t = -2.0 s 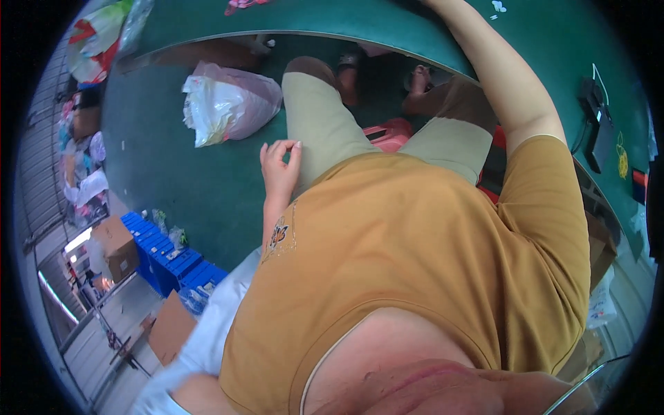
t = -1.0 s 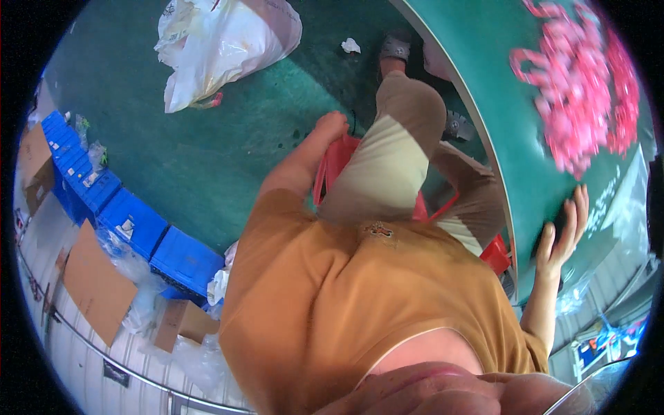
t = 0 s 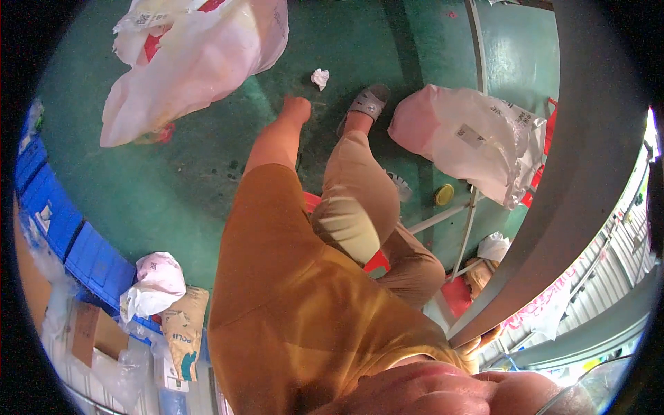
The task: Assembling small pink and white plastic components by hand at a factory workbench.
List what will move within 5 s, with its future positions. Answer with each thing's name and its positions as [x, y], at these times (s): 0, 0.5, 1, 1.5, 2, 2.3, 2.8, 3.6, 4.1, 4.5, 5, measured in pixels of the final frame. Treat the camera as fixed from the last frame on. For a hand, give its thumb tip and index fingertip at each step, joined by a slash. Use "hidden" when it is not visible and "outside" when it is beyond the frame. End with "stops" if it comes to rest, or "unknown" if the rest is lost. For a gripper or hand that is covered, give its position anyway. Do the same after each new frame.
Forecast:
pink U-shaped plastic clip: hidden [291, 106] [318, 166] [488, 325] [500, 323] stops
left hand: [302, 110]/[301, 108] [296, 117]/[295, 109] [316, 180]/[322, 159] [464, 325]/[478, 320] [462, 320]/[483, 317] [438, 337]/[462, 325] [430, 328]/[462, 314] [457, 293]/[483, 280] [459, 300]/[483, 297] [460, 307]/[484, 303] [450, 330]/[461, 327]
right hand: [473, 337]/[497, 321] [473, 335]/[498, 319] [471, 310]/[494, 298] [429, 354]/[435, 356] [336, 265]/[332, 256] [349, 215]/[347, 203] [360, 221]/[359, 209] [344, 286]/[350, 270] [385, 309]/[390, 293] [419, 335]/[425, 318] [464, 344]/[472, 337]

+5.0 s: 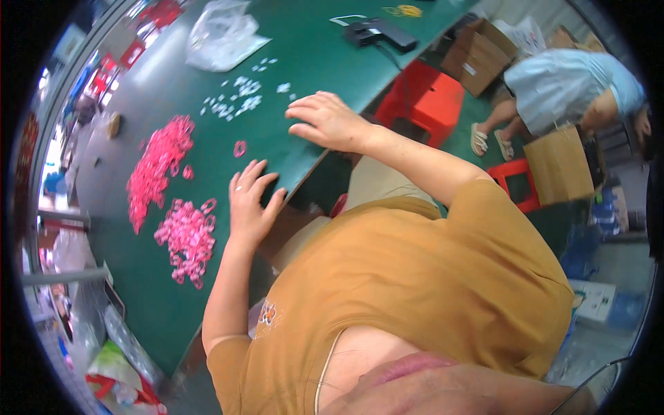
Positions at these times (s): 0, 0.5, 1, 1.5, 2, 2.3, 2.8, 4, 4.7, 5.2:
pink U-shaped plastic clip: [240, 148] [240, 148] [240, 148] [240, 148] [240, 148] [240, 148] [243, 152] [276, 150] [270, 148] [271, 146]
small white plastic cap: [293, 96] [293, 96] [293, 96] [293, 96] [293, 96] [293, 96] [293, 96] [293, 96] [281, 117] [267, 135]
left hand: [280, 193]/[274, 177] [291, 198]/[286, 189] [297, 200]/[292, 187] [294, 198]/[289, 184] [295, 199]/[284, 187] [271, 187]/[259, 184] [237, 159]/[228, 145] [268, 149]/[266, 146] stops
right hand: [294, 134]/[291, 118] [296, 143]/[291, 126] [298, 140]/[292, 125] [295, 146]/[291, 137] [240, 137]/[234, 137] [251, 144]/[234, 134] [252, 147]/[250, 147] [301, 93]/[302, 93] [288, 115]/[289, 113] [271, 131]/[268, 133]

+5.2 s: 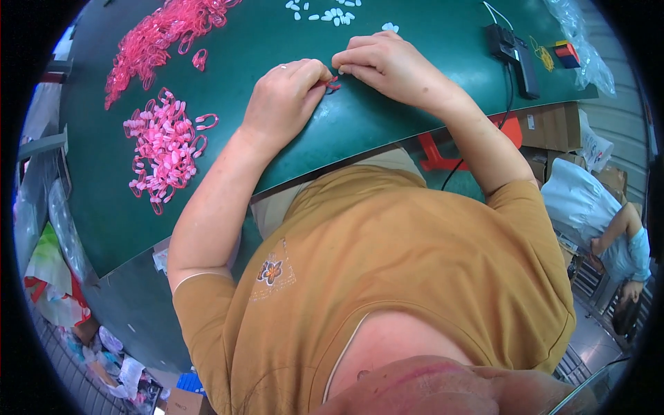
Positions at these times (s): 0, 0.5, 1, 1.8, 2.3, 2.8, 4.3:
small white plastic cap: hidden hidden hidden [336, 21] [341, 39] [360, 63] [332, 83]
right hand: [345, 69]/[338, 67] [341, 74]/[334, 72] [346, 67]/[340, 62] [339, 23]/[334, 18] [348, 46]/[343, 42] [371, 47]/[365, 36] [341, 91]/[333, 82]

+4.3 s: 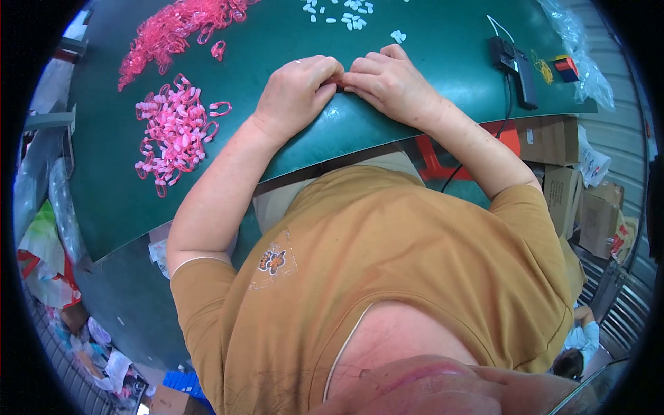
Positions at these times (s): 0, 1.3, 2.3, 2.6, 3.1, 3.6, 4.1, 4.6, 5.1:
pink U-shaped plastic clip: [340, 82] [333, 20] [114, 128] stops
pink U-shaped plastic clip: [219, 50] [219, 50] [235, 42] [280, 17] [317, 25] [355, 52] [301, 77] [342, 93] [337, 68]
pink U-shaped plastic clip: [217, 49] [217, 49] [229, 44] [272, 20] [291, 29] [300, 81] [300, 81] [346, 45] [352, 46]
left hand: [334, 83]/[335, 78] [316, 60]/[318, 48] [322, 69]/[318, 61] [326, 59]/[320, 55] [286, 35]/[294, 19] [265, 27]/[271, 17] [268, 28]/[275, 20] [279, 29]/[286, 22] [303, 48]/[317, 39]
right hand: [350, 91]/[343, 83] [346, 25]/[332, 29] [236, 50]/[224, 39] [276, 21]/[268, 13] [317, 23]/[304, 21] [356, 49]/[343, 44] [311, 74]/[303, 67] [355, 66]/[346, 59] [347, 70]/[337, 73]

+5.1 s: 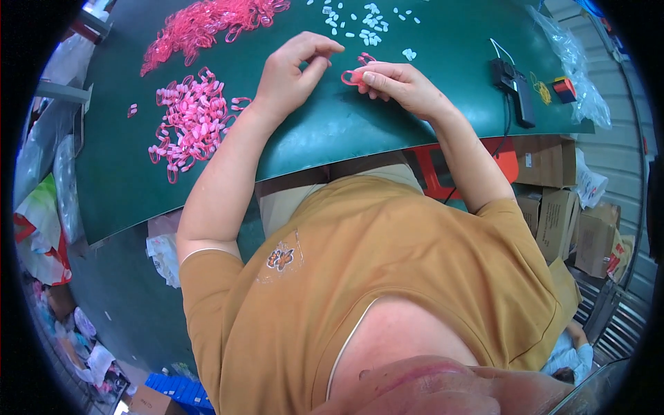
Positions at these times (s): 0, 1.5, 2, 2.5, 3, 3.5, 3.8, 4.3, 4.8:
pink U-shaped plastic clip: [353, 78] [340, 80] stops
small white plastic cap: hidden [402, 64] [393, 72] [380, 84] [386, 85] [388, 87] [384, 83] stops
left hand: [324, 56]/[337, 49] [335, 76]/[340, 70] [333, 76]/[338, 71] [336, 75]/[341, 71] [334, 76]/[338, 71] stops
right hand: [362, 81]/[352, 83] [417, 63]/[416, 61] [398, 73]/[398, 71] [386, 87]/[387, 82] [392, 85]/[389, 81] [399, 87]/[390, 79] [407, 83]/[401, 76] [398, 86]/[392, 79] [390, 86]/[390, 81]

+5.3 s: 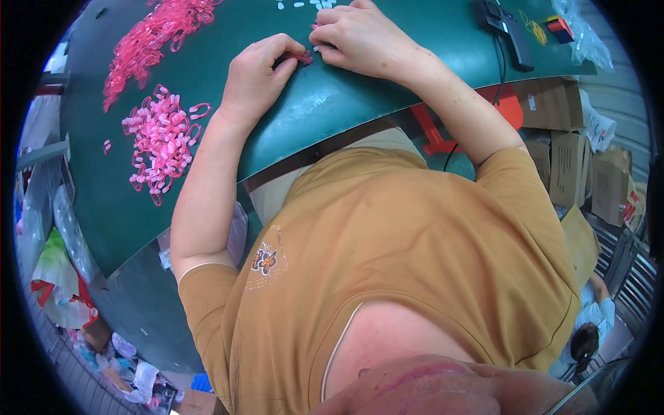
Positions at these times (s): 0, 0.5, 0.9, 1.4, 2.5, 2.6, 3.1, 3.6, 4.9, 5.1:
small white plastic cap: [360, 18] [360, 18] [360, 18] [360, 18] [360, 18] [360, 18] [305, 55] hidden hidden hidden
right hand: [323, 47]/[323, 43] [313, 45]/[310, 42] [315, 49]/[309, 45] [310, 50]/[307, 51] [365, 6]/[364, 1] [367, 5]/[365, 0] [316, 52]/[309, 50] [311, 57]/[308, 55] stops

